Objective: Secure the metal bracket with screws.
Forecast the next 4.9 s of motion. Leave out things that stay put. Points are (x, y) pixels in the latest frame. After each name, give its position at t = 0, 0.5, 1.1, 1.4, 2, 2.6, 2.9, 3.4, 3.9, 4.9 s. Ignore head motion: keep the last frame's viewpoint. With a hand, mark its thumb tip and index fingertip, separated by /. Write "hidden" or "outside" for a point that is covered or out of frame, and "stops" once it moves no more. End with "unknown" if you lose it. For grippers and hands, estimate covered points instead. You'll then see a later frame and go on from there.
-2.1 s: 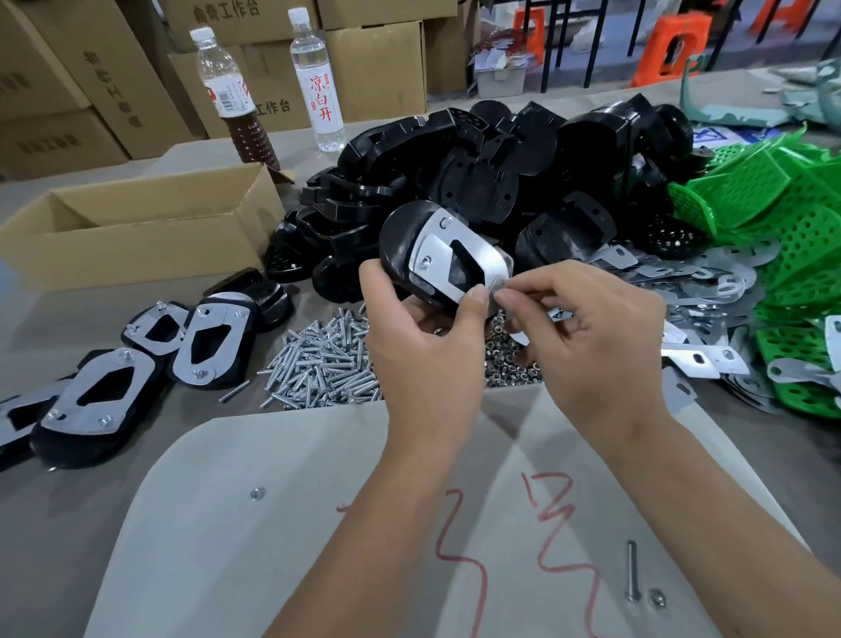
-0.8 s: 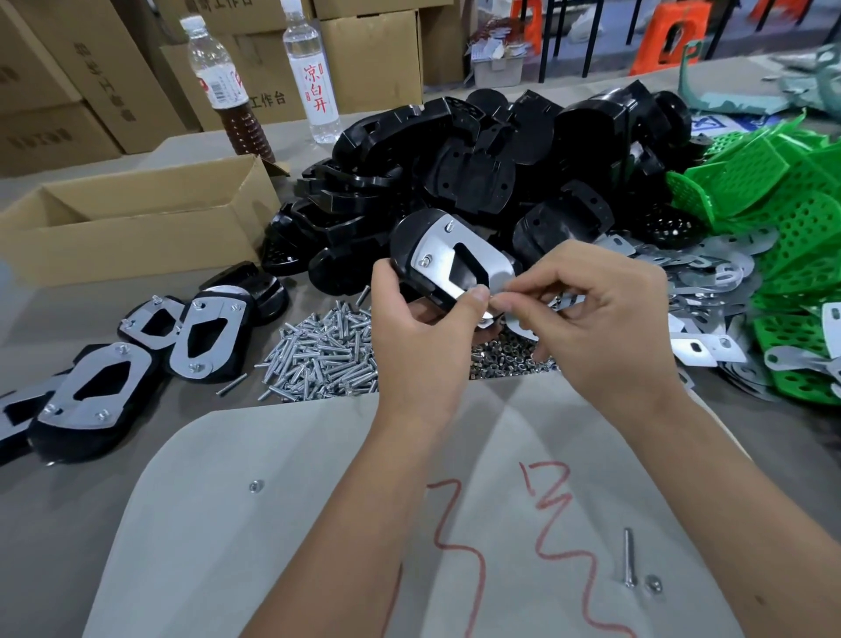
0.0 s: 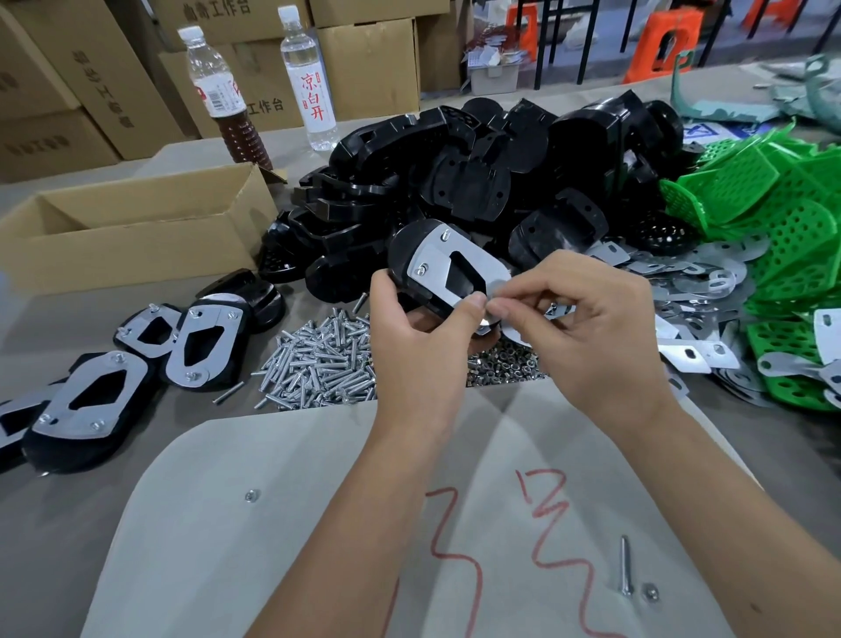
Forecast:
right hand: (494, 301)/(497, 301) (532, 267)/(532, 264) (491, 302)/(495, 290) (489, 304)/(489, 295) (492, 294)/(505, 300) (491, 302)/(503, 301) (489, 314)/(496, 309) (493, 321)/(494, 311) (489, 318)/(485, 306) (481, 317)/(491, 309)

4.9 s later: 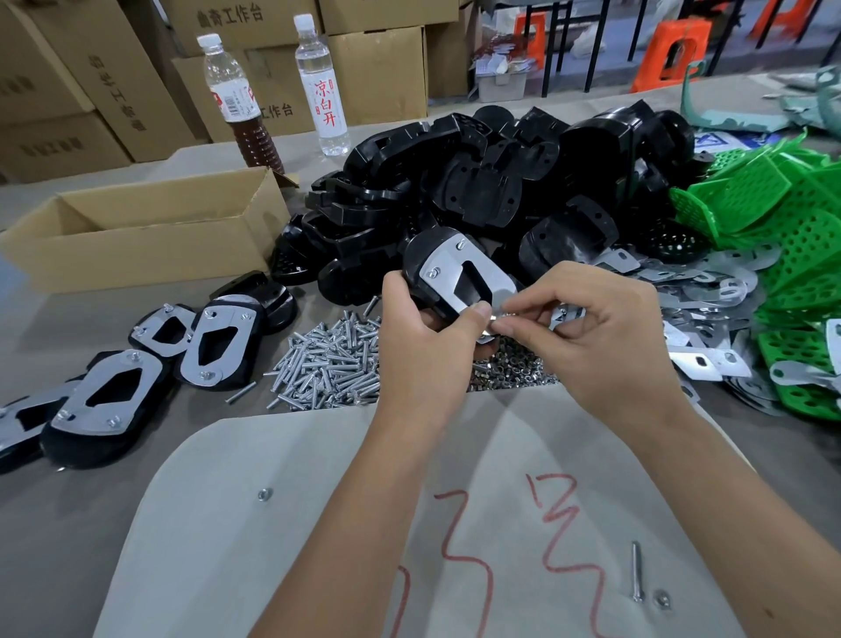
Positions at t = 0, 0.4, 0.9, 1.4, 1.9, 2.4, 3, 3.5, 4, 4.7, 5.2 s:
black plastic base with silver metal bracket: (460, 278) (457, 278) (459, 279) (465, 282) (458, 280) (420, 276) (437, 285) (506, 306) (526, 314) (529, 302) (516, 291)
small steel nut: (494, 318) (495, 316) (495, 315) (496, 314) (496, 313) (463, 301) (472, 303) hidden hidden hidden hidden
left hand: (480, 307)/(451, 281) (479, 307)/(452, 281) (481, 308)/(452, 288) (488, 312)/(457, 297) (481, 308)/(452, 288) (441, 287)/(411, 275) (412, 278)/(422, 294) (497, 296)/(484, 313) (526, 301)/(505, 316) (532, 306)/(502, 326) (528, 298)/(496, 317)
right hand: (493, 322)/(504, 313) (500, 316)/(507, 314) (500, 309)/(515, 318) (502, 307)/(516, 315) (498, 322)/(508, 317) (522, 316)/(511, 278) (514, 316)/(517, 322) (531, 289)/(528, 278) (522, 298)/(520, 289) (521, 289)/(538, 301) (532, 284)/(537, 297)

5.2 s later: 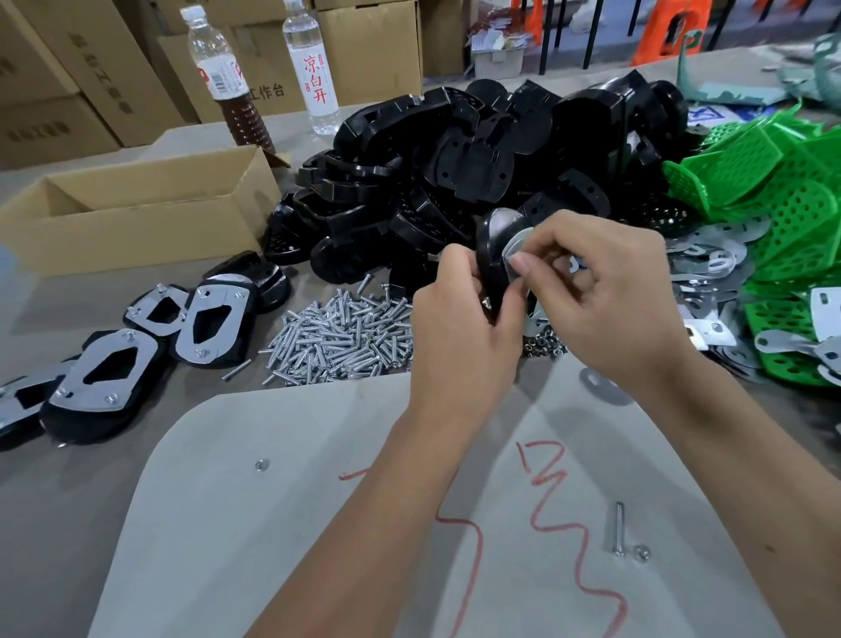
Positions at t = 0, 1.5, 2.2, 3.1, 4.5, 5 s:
black plastic base with silver metal bracket: (506, 263) (473, 252) (476, 252) (487, 248) (478, 257) (472, 258)
left hand: (517, 271)/(487, 290) (484, 263)/(452, 276) (489, 264)/(460, 275) (500, 270)/(464, 275) (494, 262)/(460, 281) (493, 264)/(455, 290)
right hand: (522, 257)/(527, 269) (507, 248)/(504, 264) (504, 244)/(515, 273) (505, 237)/(538, 280) (496, 237)/(524, 278) (500, 250)/(503, 269)

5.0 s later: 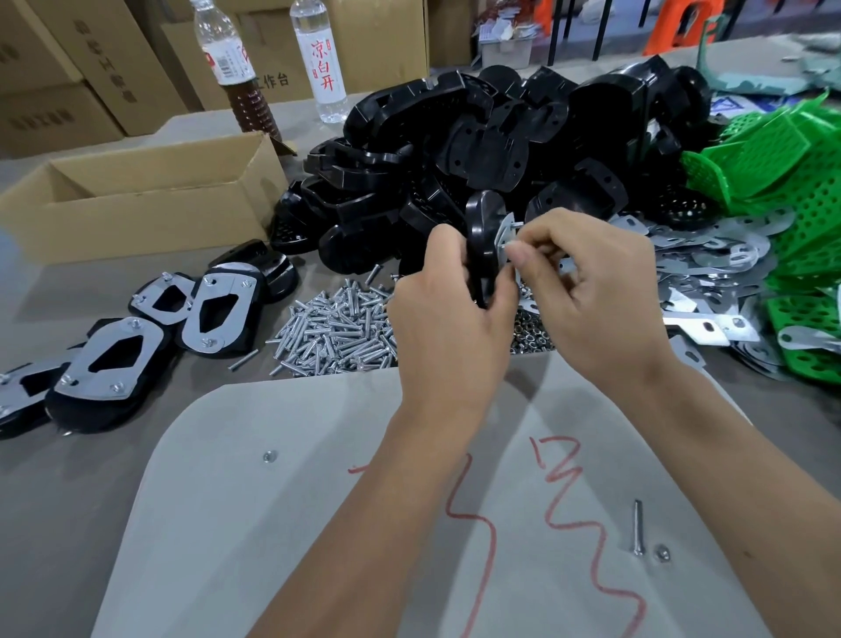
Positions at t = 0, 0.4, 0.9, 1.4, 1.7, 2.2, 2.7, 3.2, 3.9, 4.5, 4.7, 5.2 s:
black plastic base with silver metal bracket: (488, 247) (493, 252) (521, 273) (518, 276) (517, 277) (507, 278) (498, 254) (485, 241) (512, 235) (441, 233) (425, 239) (447, 259)
small steel nut: hidden hidden (553, 308) (548, 309) (550, 310) hidden hidden hidden hidden hidden (469, 258) (475, 296)
left hand: (509, 253)/(470, 280) (491, 253)/(463, 275) (504, 269)/(493, 286) (502, 271)/(492, 283) (502, 271)/(492, 283) (514, 266)/(486, 287) (518, 259)/(480, 282) (503, 249)/(465, 264) (502, 270)/(485, 263) (453, 240)/(427, 241) (427, 240)/(414, 231) (426, 248)/(425, 259)
right hand: (517, 239)/(520, 259) (555, 216)/(510, 251) (561, 219)/(511, 248) (546, 231)/(503, 245) (537, 233)/(498, 242) (509, 255)/(507, 251) (532, 228)/(536, 251) (521, 232)/(516, 247) (535, 221)/(539, 275) (539, 231)/(542, 278) (480, 327)/(481, 317) (533, 241)/(526, 241)

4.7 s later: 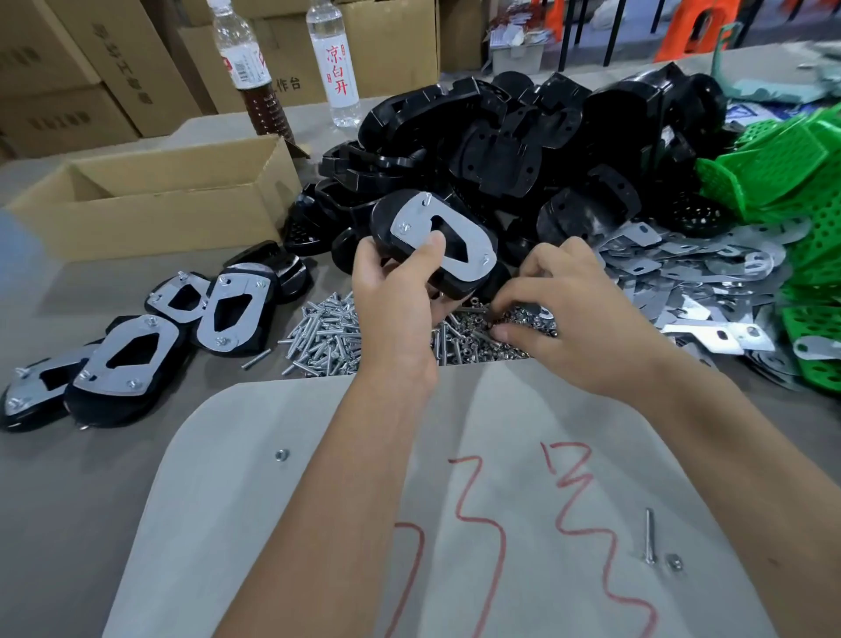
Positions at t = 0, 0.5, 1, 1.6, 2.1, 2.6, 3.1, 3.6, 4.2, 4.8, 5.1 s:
black plastic base with silver metal bracket: (438, 242) (459, 262) (514, 303) (508, 320) (523, 323) (513, 315) (484, 289) (454, 264) (481, 281) (497, 295) (494, 295)
small steel nut: (481, 262) (487, 300) (518, 349) (508, 361) (520, 368) (523, 359) (500, 327) (480, 298) (495, 321) (503, 338) (500, 342)
small steel nut: hidden hidden (501, 265) (509, 273) (516, 279) (494, 267) (475, 256) (468, 252) (460, 247) (482, 259) (480, 261)
left hand: (440, 243)/(426, 235) (438, 252)/(437, 262) (519, 281)/(480, 295) (510, 299)/(481, 303) (531, 304)/(496, 306) (522, 290)/(482, 301) (488, 269)/(456, 285) (443, 248)/(427, 262) (475, 264)/(457, 270) (495, 274)/(464, 289) (496, 276)/(468, 286)
right hand: (491, 331)/(491, 320) (546, 246)/(538, 246) (511, 269)/(505, 257) (491, 276)/(494, 273) (517, 287)/(504, 268) (501, 279)/(505, 269) (528, 234)/(518, 273) (503, 323)/(524, 317) (535, 251)/(532, 247) (526, 264)/(526, 252) (522, 270)/(522, 258)

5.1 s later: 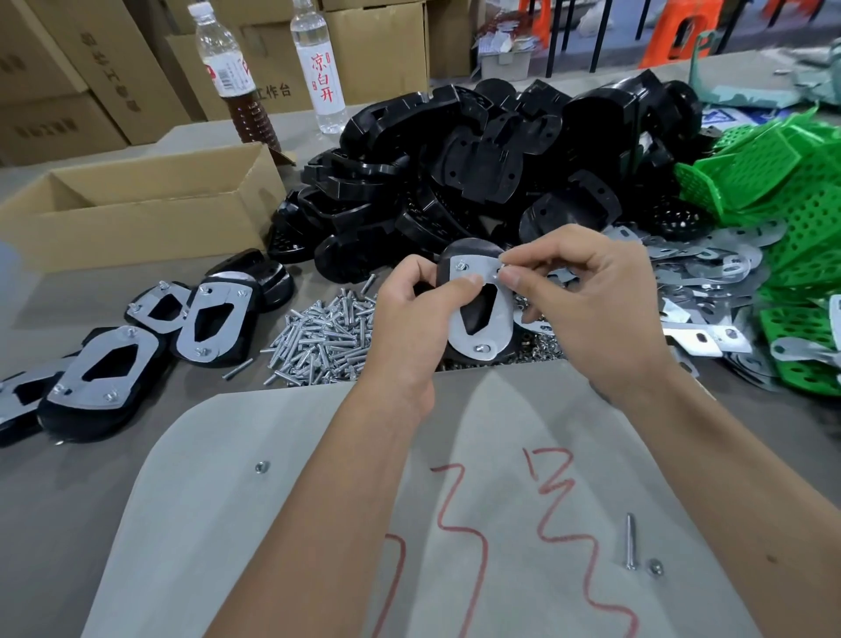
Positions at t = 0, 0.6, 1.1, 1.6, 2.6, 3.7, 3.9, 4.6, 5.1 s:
small steel nut: (482, 349) (469, 348) (466, 354) (469, 348) (471, 348) (471, 349) (468, 349) (464, 355) (459, 359)
left hand: (477, 283)/(449, 293) (484, 273)/(462, 280) (480, 270)/(456, 288) (474, 265)/(443, 285) (478, 265)/(448, 280) (475, 264)/(449, 279) (473, 264)/(446, 280) (486, 271)/(451, 286) (490, 278)/(458, 292)

